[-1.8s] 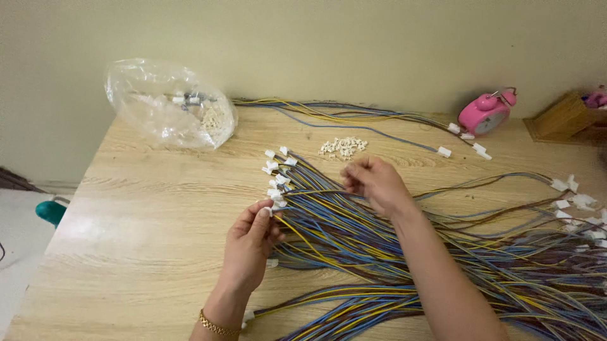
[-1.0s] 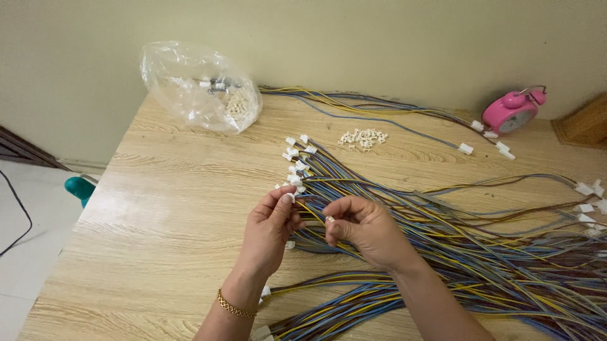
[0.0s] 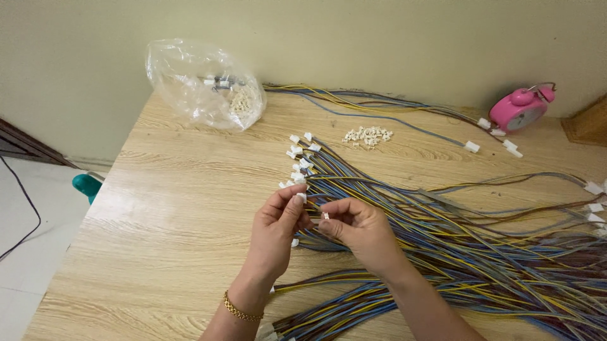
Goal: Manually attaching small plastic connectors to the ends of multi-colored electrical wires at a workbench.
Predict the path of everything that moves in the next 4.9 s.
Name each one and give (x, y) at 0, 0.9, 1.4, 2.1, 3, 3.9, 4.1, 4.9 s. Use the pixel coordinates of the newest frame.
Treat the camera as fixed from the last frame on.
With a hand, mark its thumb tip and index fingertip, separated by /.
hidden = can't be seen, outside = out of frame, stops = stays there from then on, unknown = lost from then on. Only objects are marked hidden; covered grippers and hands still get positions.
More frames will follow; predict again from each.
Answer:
multi-colored wire harness with white plugs: (315, 200) (342, 199) (341, 199) (343, 202) (324, 194) (321, 201) (326, 201) (327, 201)
left hand: (299, 199)/(305, 188) (315, 210)/(318, 206) (311, 208)/(317, 201) (313, 212)/(317, 209) (296, 201)/(300, 196) (291, 204)/(295, 199) (296, 207)/(301, 201) (297, 209)/(301, 204)
right hand: (326, 221)/(324, 213) (329, 210)/(327, 204) (331, 211)/(324, 201) (326, 214)/(321, 212) (351, 147)/(357, 145) (310, 215)/(303, 206) (312, 212)/(307, 205) (317, 213)/(310, 205)

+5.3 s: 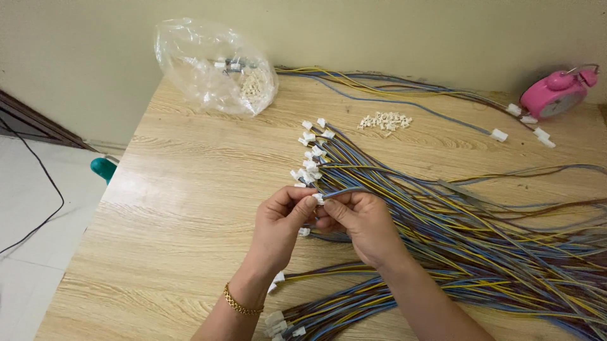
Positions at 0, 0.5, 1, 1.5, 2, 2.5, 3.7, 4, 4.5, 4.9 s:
multi-colored wire harness with white plugs: (341, 191) (341, 187) (314, 186) hidden hidden hidden hidden hidden hidden hidden
multi-colored wire harness with white plugs: (311, 273) (311, 273) (305, 268) (319, 222) (321, 217) (320, 230) (316, 221) stops
left hand: (311, 200)/(316, 194) (310, 195)/(312, 190) (284, 195)/(288, 188) (291, 221)/(300, 212) (299, 204)/(305, 197) (298, 205)/(305, 197) (294, 203)/(302, 195) (299, 207)/(305, 198) (306, 209)/(310, 200) (306, 208)/(310, 199)
right hand: (330, 200)/(322, 202) (324, 199)/(317, 204) (313, 275)/(319, 266) (329, 226)/(336, 222) (329, 223)/(328, 224) (342, 192)/(339, 196) (340, 211)/(330, 207) (324, 229)/(321, 220) (324, 224)/(322, 214) (328, 223)/(323, 213)

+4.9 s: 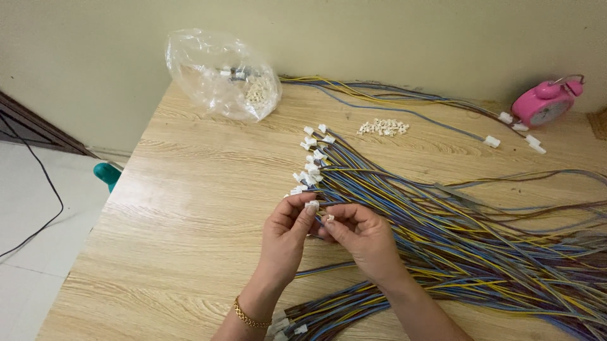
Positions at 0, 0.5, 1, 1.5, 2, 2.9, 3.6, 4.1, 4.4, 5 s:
multi-colored wire harness with white plugs: (321, 216) (321, 215) (321, 216) (320, 218) (322, 215) (345, 203) (348, 204) (348, 200) (332, 200) (338, 198)
right hand: (332, 222)/(327, 213) (332, 224)/(328, 212) (340, 219)/(330, 211) (341, 217)/(334, 209) (342, 216)/(335, 207) (334, 213)/(327, 208) (340, 213)/(333, 213) (338, 211)/(330, 214) (372, 151)/(370, 146) (358, 138)/(358, 139)

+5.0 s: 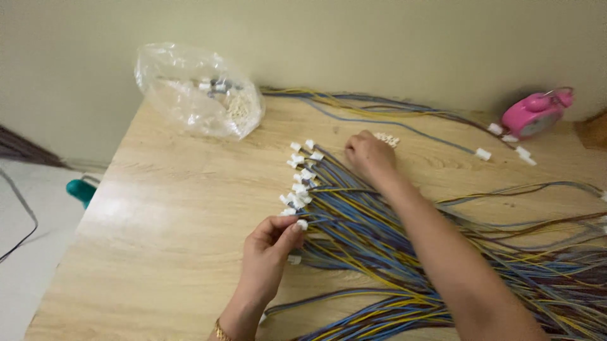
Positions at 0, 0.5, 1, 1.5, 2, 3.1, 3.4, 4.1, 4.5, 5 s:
multi-colored wire harness with white plugs: (327, 221) (323, 223) (330, 230) (337, 232) (336, 232) hidden hidden hidden hidden hidden
multi-colored wire harness with white plugs: (296, 303) (296, 303) (296, 303) (296, 303) (296, 303) (296, 303) (281, 305) (286, 274) (284, 273) (292, 269)
small cream plastic clip: hidden (308, 270) (314, 241) hidden hidden hidden hidden hidden hidden hidden
left hand: (296, 227)/(298, 221) (291, 226)/(293, 219) (297, 240)/(299, 233) (303, 245)/(307, 239) (302, 240)/(306, 234) (269, 223)/(263, 208) (259, 246)/(263, 235) (266, 246)/(273, 235) (271, 247)/(278, 237) (276, 246)/(285, 236)
right hand: (347, 151)/(348, 151) (317, 268)/(308, 263) (324, 242)/(316, 236) (322, 243)/(314, 241) (327, 242)/(316, 242) (308, 283)/(309, 276) (306, 295)/(311, 285) (311, 268)/(316, 251) (305, 260)/(304, 253) (309, 242)/(312, 238)

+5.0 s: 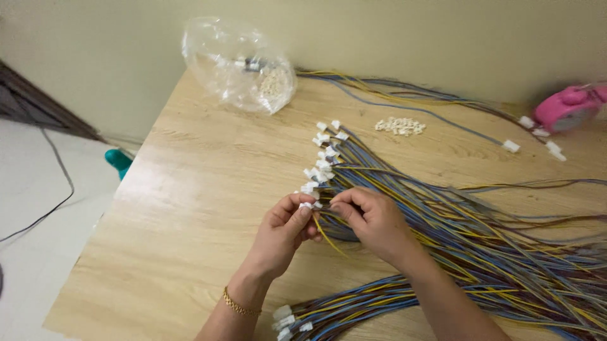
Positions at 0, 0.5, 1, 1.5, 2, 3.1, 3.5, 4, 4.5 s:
multi-colored wire harness with white plugs: (328, 212) (335, 218) (336, 214) (338, 215) (336, 218) (354, 209) stops
small cream plastic clip: hidden hidden hidden (392, 167) (352, 215) hidden hidden hidden hidden
left hand: (306, 208)/(314, 201) (308, 209)/(312, 202) (312, 208)/(317, 203) (314, 206)/(317, 200) (317, 211)/(322, 203) (325, 216)/(329, 211) (328, 216)/(332, 214) (325, 218)/(328, 214) (326, 221)/(331, 220)
right hand: (337, 206)/(339, 203) (401, 140)/(403, 135) (390, 136)/(399, 137) (402, 168)/(394, 163) (358, 222)/(350, 211) (344, 219)/(337, 215) (343, 222)/(339, 217) (344, 221)/(339, 222) (343, 222)/(338, 226)

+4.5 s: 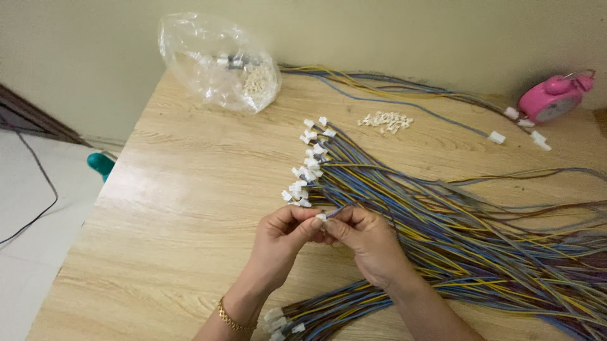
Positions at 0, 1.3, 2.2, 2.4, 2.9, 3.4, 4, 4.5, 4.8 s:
multi-colored wire harness with white plugs: (341, 208) (320, 209) (338, 203) (340, 203) (338, 202) (340, 205) (306, 297) (309, 279) (309, 279)
left hand: (315, 220)/(320, 219) (296, 194)/(300, 191) (306, 212)/(310, 208) (310, 214)/(315, 212) (304, 210)/(310, 205) (309, 213)/(313, 211) (281, 182)/(270, 173) (292, 240)/(304, 234) (295, 221)/(303, 213)
right hand: (332, 220)/(328, 224) (354, 158)/(352, 156) (323, 216)/(318, 210) (323, 219)/(317, 212) (328, 214)/(320, 210) (322, 218)/(314, 217) (319, 296)/(321, 283) (337, 236)/(342, 235) (337, 235)/(340, 234)

